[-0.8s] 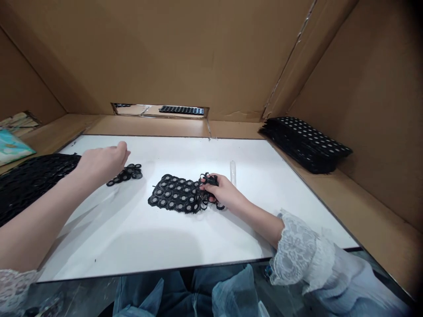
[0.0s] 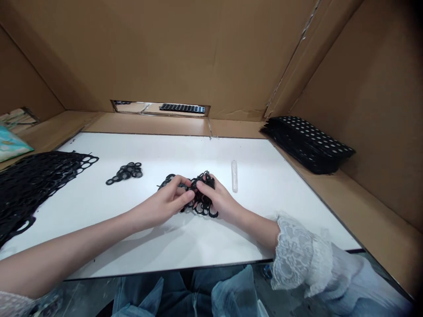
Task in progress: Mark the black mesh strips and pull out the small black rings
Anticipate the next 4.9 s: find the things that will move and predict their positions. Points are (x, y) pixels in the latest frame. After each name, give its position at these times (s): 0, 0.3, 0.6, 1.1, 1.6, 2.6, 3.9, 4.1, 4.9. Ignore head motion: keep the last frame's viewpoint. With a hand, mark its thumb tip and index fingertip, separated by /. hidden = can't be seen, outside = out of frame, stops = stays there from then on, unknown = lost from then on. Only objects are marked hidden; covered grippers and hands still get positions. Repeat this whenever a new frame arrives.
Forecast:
black perforated mesh strip: (195, 195) (194, 198) (189, 198) (191, 201) (192, 204) (187, 200) stops
small black ring: hidden hidden hidden hidden hidden (134, 152) (83, 228) (83, 228) hidden
left hand: (194, 192)/(193, 189) (191, 187)/(191, 190) (189, 182)/(189, 188) (182, 174)/(185, 178) (195, 185)/(198, 185) (137, 145)/(133, 152) (130, 156)/(113, 160) (106, 217)/(104, 201) (120, 159)/(109, 159)
right hand: (196, 184)/(200, 183) (193, 186)/(197, 186) (194, 194)/(198, 190) (188, 192)/(191, 191) (192, 196)/(190, 187) (200, 195)/(202, 193) (201, 191)/(200, 187) stops

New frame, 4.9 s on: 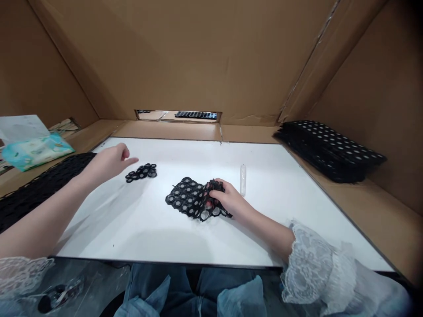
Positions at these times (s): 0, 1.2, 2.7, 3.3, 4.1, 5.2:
left hand: (138, 160)/(130, 160) (143, 162)/(134, 168) unknown
right hand: (209, 194)/(209, 189) (208, 194)/(210, 190) (205, 193)/(210, 188) (212, 188)/(211, 189) (203, 192)/(201, 191) (207, 191)/(206, 190)

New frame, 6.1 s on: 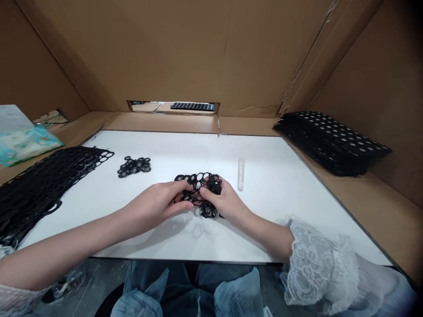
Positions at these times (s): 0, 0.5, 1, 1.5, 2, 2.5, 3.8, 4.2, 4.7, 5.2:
black perforated mesh strip: (200, 193) (201, 195) (195, 196) (200, 194) (200, 197) (201, 204) (205, 195) (204, 197) (202, 196) (208, 194)
left hand: (194, 204)/(190, 195) (192, 196)/(191, 196) (137, 144)/(141, 148) (130, 154)/(127, 156) (204, 195)/(198, 181) (179, 168)/(181, 174) (196, 196)/(195, 199) (137, 143)/(139, 148) (139, 150)/(136, 154) (199, 194)/(198, 189)

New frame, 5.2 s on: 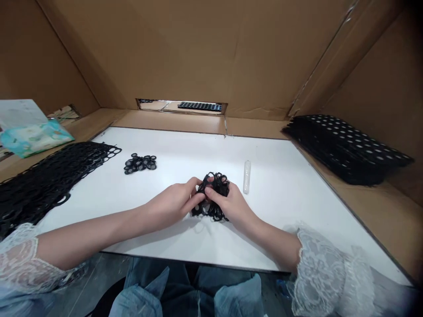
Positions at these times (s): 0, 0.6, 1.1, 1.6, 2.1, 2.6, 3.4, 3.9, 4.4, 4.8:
pile of small black rings: (140, 163) (140, 163) (140, 163) (140, 163) (140, 163) (142, 163) (147, 166) stops
left hand: (204, 195)/(202, 190) (176, 168)/(182, 168) (139, 156)/(137, 154) (206, 201)/(201, 205) (137, 148)/(143, 150) (148, 162)/(150, 150) (158, 170)/(161, 165) (202, 198)/(202, 181) (178, 161)/(181, 163) (139, 156)/(148, 156)
right hand: (205, 188)/(206, 186) (207, 190)/(207, 188) (209, 182)/(213, 184) (206, 189)/(210, 188) (208, 186)/(212, 189) (207, 184)/(213, 193) (207, 185)/(213, 193) (206, 191)/(208, 190) (207, 187)/(210, 189) (209, 187)/(212, 191)

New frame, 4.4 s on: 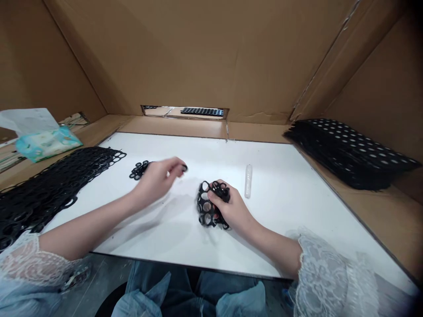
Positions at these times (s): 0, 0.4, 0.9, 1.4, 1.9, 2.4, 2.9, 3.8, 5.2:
black perforated mesh strip: (213, 203) (216, 203) (216, 203) (211, 200) (207, 205) (209, 200) (209, 193) (213, 193) (166, 203)
left hand: (180, 165)/(183, 167) (142, 160)/(151, 160) (162, 166)/(169, 168) (181, 173)/(182, 170) (206, 185)/(207, 186) (160, 141)/(161, 146) (159, 159)/(155, 160) (171, 156)/(175, 158) (137, 183)/(140, 187)

